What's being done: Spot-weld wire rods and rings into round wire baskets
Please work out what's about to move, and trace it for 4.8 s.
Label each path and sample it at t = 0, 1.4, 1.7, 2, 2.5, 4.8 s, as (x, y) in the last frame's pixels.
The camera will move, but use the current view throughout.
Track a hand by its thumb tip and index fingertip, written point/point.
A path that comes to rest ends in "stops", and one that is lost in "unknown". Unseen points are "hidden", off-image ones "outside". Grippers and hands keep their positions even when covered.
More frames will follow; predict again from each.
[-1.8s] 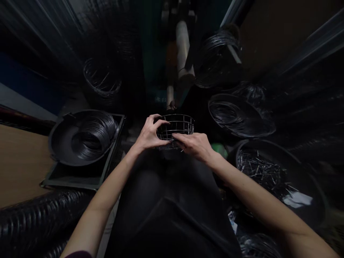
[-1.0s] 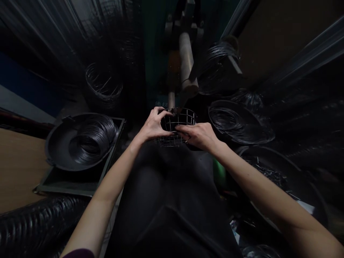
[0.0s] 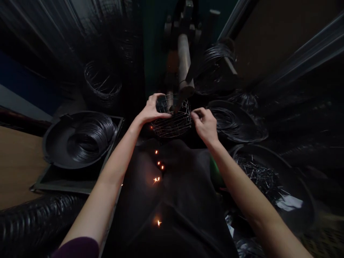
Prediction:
round wire basket: (171, 118) (174, 128) (173, 125) (173, 127) (169, 122) (93, 235)
left hand: (166, 119)/(161, 99) (167, 136)/(169, 120) (167, 133)/(168, 117) (168, 132)/(168, 115) (169, 123)/(166, 106) (87, 234)/(86, 231)
right hand: (192, 113)/(190, 116) (181, 135)/(173, 129) (179, 132)/(173, 128) (179, 130)/(173, 125) (180, 120)/(180, 119) unknown

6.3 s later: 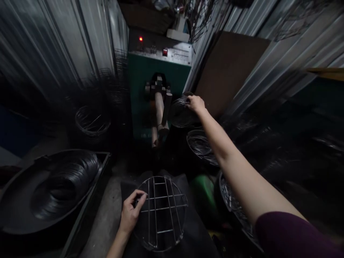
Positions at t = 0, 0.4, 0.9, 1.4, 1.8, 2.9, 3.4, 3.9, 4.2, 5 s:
round wire basket: (160, 213) (161, 206) (163, 210) (163, 208) stops
wire ring with two crossbars: (182, 109) (188, 132) (165, 195) (164, 206) stops
plain wire ring: hidden hidden hidden hidden hidden hidden hidden (190, 193) (164, 210) hidden
plain wire ring: hidden hidden hidden hidden hidden hidden (67, 185) (53, 182) (83, 174) hidden
left hand: (146, 195)/(146, 198) (137, 179)/(139, 171) (139, 188)/(141, 178) (141, 201)/(138, 189) (143, 204)/(138, 191) (105, 203)/(101, 196) (80, 190)/(77, 191) (20, 210)/(26, 202) (81, 194)/(83, 193) (148, 187)/(151, 179)
right hand: (188, 103)/(187, 100) (196, 121)/(193, 123) (180, 172)/(174, 165) (178, 184)/(172, 177) (183, 191)/(176, 181) unknown

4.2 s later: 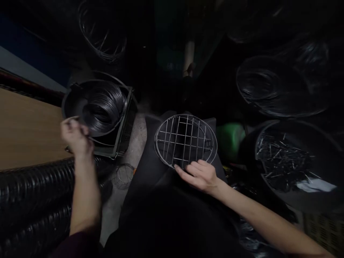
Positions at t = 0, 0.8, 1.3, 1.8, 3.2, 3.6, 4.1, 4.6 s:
round wire basket: (184, 142) (183, 141) (188, 139) (186, 139) (183, 140) (174, 138) (176, 136) (187, 129)
wire ring with two crossbars: (185, 140) (184, 139) (189, 138) (187, 138) (183, 139) (174, 137) (175, 137) hidden
left hand: (105, 118)/(108, 118) (170, 122)/(173, 116) (171, 123)/(173, 119) (169, 122)/(171, 118) (171, 122)/(173, 116) (167, 117)/(167, 112) (182, 113)/(176, 100) (179, 136)/(187, 115)
right hand: (178, 167)/(175, 169) (210, 149)/(209, 141) (205, 165)/(206, 155) (186, 167)/(204, 153) (181, 168)/(206, 152) (254, 153)/(247, 148) (269, 147)/(266, 144) (279, 141)/(280, 137)

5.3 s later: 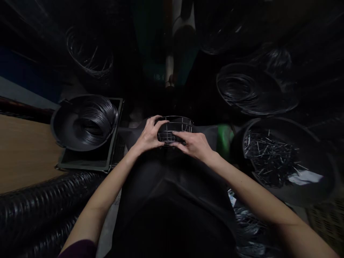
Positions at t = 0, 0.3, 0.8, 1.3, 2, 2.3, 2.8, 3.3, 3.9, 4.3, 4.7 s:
round wire basket: (175, 132) (173, 118) (175, 102) (173, 99) (168, 95) (167, 90) (161, 105) (172, 107) (173, 100) (169, 99) (167, 92)
left hand: (165, 142)/(168, 122) (162, 129)/(164, 107) (164, 114)/(165, 90) (165, 109)/(164, 85) (166, 99)/(162, 75) (164, 93)/(157, 66) (155, 116)/(141, 88) (166, 118)/(165, 99) (167, 108)/(165, 87) (167, 104)/(164, 83) (168, 92)/(161, 70)
right hand: (172, 141)/(170, 133) (174, 127)/(169, 120) (179, 111)/(172, 108) (177, 106)/(171, 103) (179, 91)/(182, 91) (189, 75)/(188, 80) (199, 145)/(196, 141) (175, 118)/(170, 108) (175, 105)/(171, 100) (182, 100)/(181, 99) (181, 86)/(181, 86)

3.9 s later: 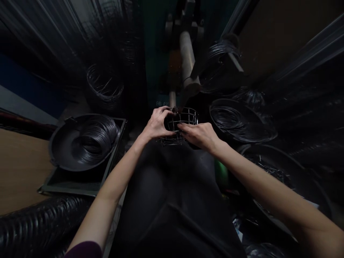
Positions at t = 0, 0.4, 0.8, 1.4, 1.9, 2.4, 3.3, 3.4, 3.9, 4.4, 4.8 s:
round wire basket: (179, 126) (175, 125) (174, 119) (172, 112) (166, 109) (174, 131) (180, 138) (179, 138) (179, 127) (176, 129) (173, 120)
left hand: (174, 133)/(173, 115) (174, 129)/(172, 112) (174, 119)/(169, 102) (156, 130)/(148, 105) (154, 134)/(148, 105) (161, 144)/(149, 117) (173, 149)/(175, 131) (171, 148)/(173, 129) (171, 137)/(172, 118) (171, 132)/(171, 114) (170, 121)/(169, 104)
right hand: (181, 131)/(177, 126) (187, 127)/(186, 126) (186, 116)/(185, 115) (254, 159)/(254, 159) (245, 159)/(247, 161) (262, 158)/(254, 157) (180, 148)/(176, 141) (182, 146)/(176, 142) (182, 133)/(177, 129) (187, 127)/(185, 126) (186, 117)/(184, 118)

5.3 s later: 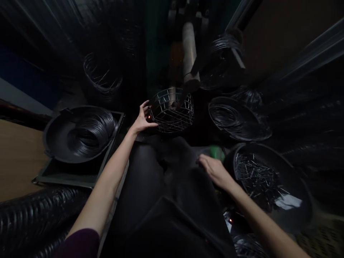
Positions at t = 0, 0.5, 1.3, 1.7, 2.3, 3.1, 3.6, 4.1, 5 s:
round wire basket: (171, 110) (169, 130) (177, 123) (175, 122) (172, 115) (171, 114) (173, 108) (177, 113) (167, 106)
left hand: (157, 127)/(147, 103) (160, 145)/(159, 121) (168, 135)/(171, 114) (168, 130)/(170, 110) (168, 117)/(167, 97) (163, 120)/(157, 89) (159, 120)/(153, 89) (162, 123)/(152, 99) (151, 129)/(149, 100)
right hand: (200, 159)/(198, 166) (175, 143)/(174, 143) (180, 130)/(175, 124) (181, 126)/(176, 121) (183, 111)/(182, 111) (190, 109)/(188, 105) (250, 136)/(247, 135) (230, 161)/(232, 164) (253, 169)/(262, 164)

